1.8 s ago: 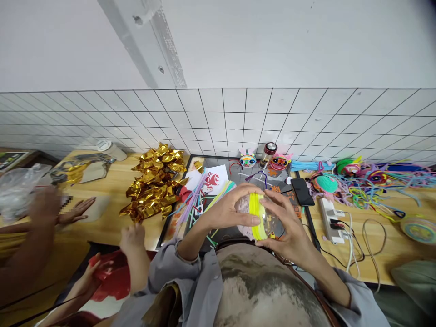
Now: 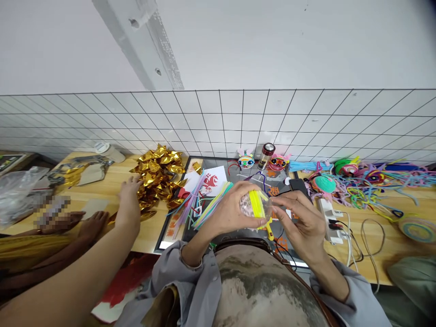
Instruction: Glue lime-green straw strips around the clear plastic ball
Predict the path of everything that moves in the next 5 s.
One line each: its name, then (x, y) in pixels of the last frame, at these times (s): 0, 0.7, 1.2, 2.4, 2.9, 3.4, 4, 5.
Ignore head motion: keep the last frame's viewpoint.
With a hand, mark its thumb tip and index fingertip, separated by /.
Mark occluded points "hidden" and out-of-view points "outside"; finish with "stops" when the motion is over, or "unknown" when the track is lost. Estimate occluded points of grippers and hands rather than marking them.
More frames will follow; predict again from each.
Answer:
left hand: (265, 223)/(263, 194) (266, 225)/(263, 194) (266, 225)/(262, 191) (263, 216)/(258, 192) (264, 217)/(258, 193) (264, 216)/(258, 193) (257, 216)/(257, 193) (258, 231)/(259, 194)
right hand: (275, 205)/(267, 203) (271, 205)/(264, 205) (269, 206)/(262, 205) (267, 202)/(258, 198) (266, 202)/(257, 200) (266, 201)/(255, 200) (254, 234)/(253, 199) (253, 232)/(256, 200)

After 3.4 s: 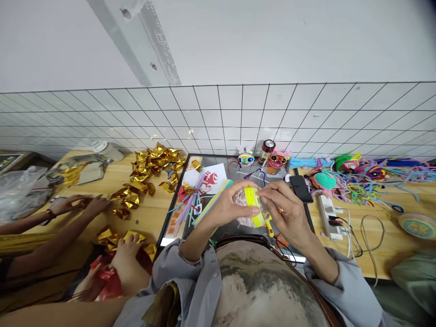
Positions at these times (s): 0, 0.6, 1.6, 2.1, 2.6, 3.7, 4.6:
clear plastic ball with lime-green strips: (251, 206) (251, 208) (252, 209) (244, 198) (241, 199) (248, 203) (251, 206)
yellow hot glue gun: (269, 227) (269, 227) (269, 227) (269, 227) (266, 218) (284, 185) (294, 190)
left hand: (263, 213)/(257, 190) (255, 213)/(256, 190) (257, 228)/(258, 191) (250, 210)/(244, 181) (240, 204)/(240, 179) (252, 215)/(250, 182) (254, 223)/(253, 185)
right hand: (265, 198)/(254, 197) (253, 231)/(251, 196) (252, 229)/(254, 197) (267, 200)/(267, 201) (262, 222)/(266, 218) (286, 198)/(297, 213) (292, 201)/(307, 214)

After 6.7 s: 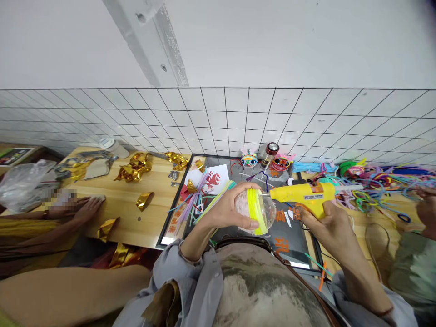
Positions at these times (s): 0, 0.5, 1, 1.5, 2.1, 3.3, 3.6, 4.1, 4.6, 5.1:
clear plastic ball with lime-green strips: (255, 212) (255, 212) (248, 204) (236, 197) (251, 221) (256, 225) stops
yellow hot glue gun: (307, 194) (306, 196) (291, 205) (283, 226) (277, 245) stops
left hand: (260, 230)/(260, 191) (260, 230)/(259, 191) (252, 220)/(248, 183) (236, 208)/(231, 177) (255, 236)/(252, 198) (261, 239)/(257, 200) (258, 239)/(257, 200) (258, 239)/(257, 199) (257, 238)/(257, 198) (256, 240)/(260, 203)
right hand: (300, 207)/(327, 221) (299, 206)/(322, 217) (282, 210)/(286, 214) unknown

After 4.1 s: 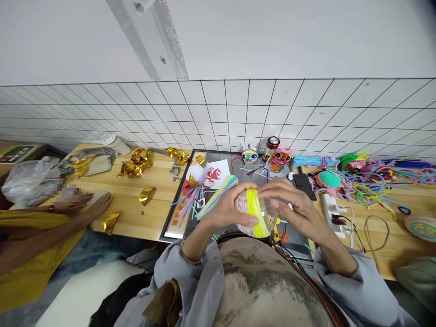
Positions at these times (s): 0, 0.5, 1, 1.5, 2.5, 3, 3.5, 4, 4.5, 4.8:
left hand: (259, 227)/(257, 190) (258, 225)/(258, 189) (257, 227)/(260, 193) (262, 232)/(262, 198) (260, 229)/(262, 198) (261, 226)/(262, 198) (260, 227)/(261, 196) (260, 252)/(263, 198) (260, 236)/(259, 195) (261, 234)/(259, 194)
right hand: (270, 203)/(256, 200) (266, 264)/(261, 186) (258, 244)/(261, 194) (262, 236)/(266, 194) (258, 245)/(265, 194) (259, 241)/(265, 193) (262, 235)/(266, 193) (262, 235)/(266, 195) (261, 232)/(263, 195) (259, 230)/(266, 193)

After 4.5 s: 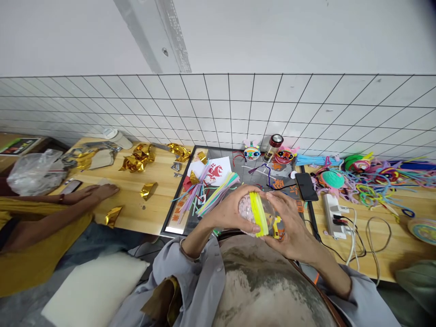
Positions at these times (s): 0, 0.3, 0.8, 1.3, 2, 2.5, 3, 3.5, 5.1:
clear plastic ball with lime-green strips: (258, 213) (258, 212) (258, 210) (261, 212) (260, 209) (259, 207) (259, 204) (258, 198) (262, 190)
left hand: (262, 235)/(261, 194) (262, 233)/(262, 192) (263, 234)/(261, 192) (265, 236)/(267, 195) (265, 234)/(263, 192) (264, 230)/(264, 192) (263, 227)/(264, 188) (262, 219)/(265, 182) (264, 208)/(268, 176)
right hand: (262, 230)/(266, 193) (260, 228)/(269, 192) (262, 229)/(273, 190) (262, 227)/(269, 192) (266, 225)/(276, 189) (280, 209)/(287, 189) (279, 206)/(279, 206) (280, 200)/(276, 202) unknown

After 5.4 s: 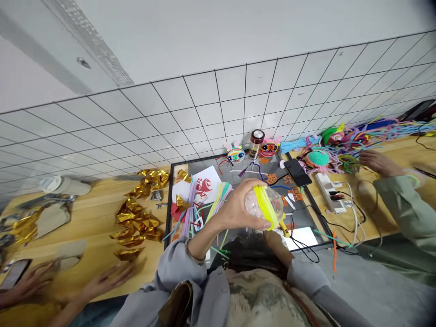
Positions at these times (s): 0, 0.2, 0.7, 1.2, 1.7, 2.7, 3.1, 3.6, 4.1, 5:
clear plastic ball with lime-green strips: (264, 207) (262, 200) (254, 203) (254, 205) (244, 201) (246, 209) (248, 211) (258, 227) (259, 228) (266, 233)
left hand: (271, 230)/(267, 188) (269, 222)/(265, 181) (260, 220)/(256, 183) (260, 224)/(257, 186) (250, 219)/(247, 183) (253, 226)/(250, 189) (256, 228)/(246, 191) (269, 249)/(253, 204) (272, 255)/(258, 204) (279, 267)/(261, 204)
right hand: (256, 223)/(257, 217) (255, 234)/(257, 230) (262, 246)/(264, 237) (263, 245)/(265, 237) (263, 245)/(266, 237) (261, 242)/(264, 235) (255, 235)/(257, 227) (260, 265)/(257, 201) (257, 258)/(255, 203) (262, 259)/(263, 216)

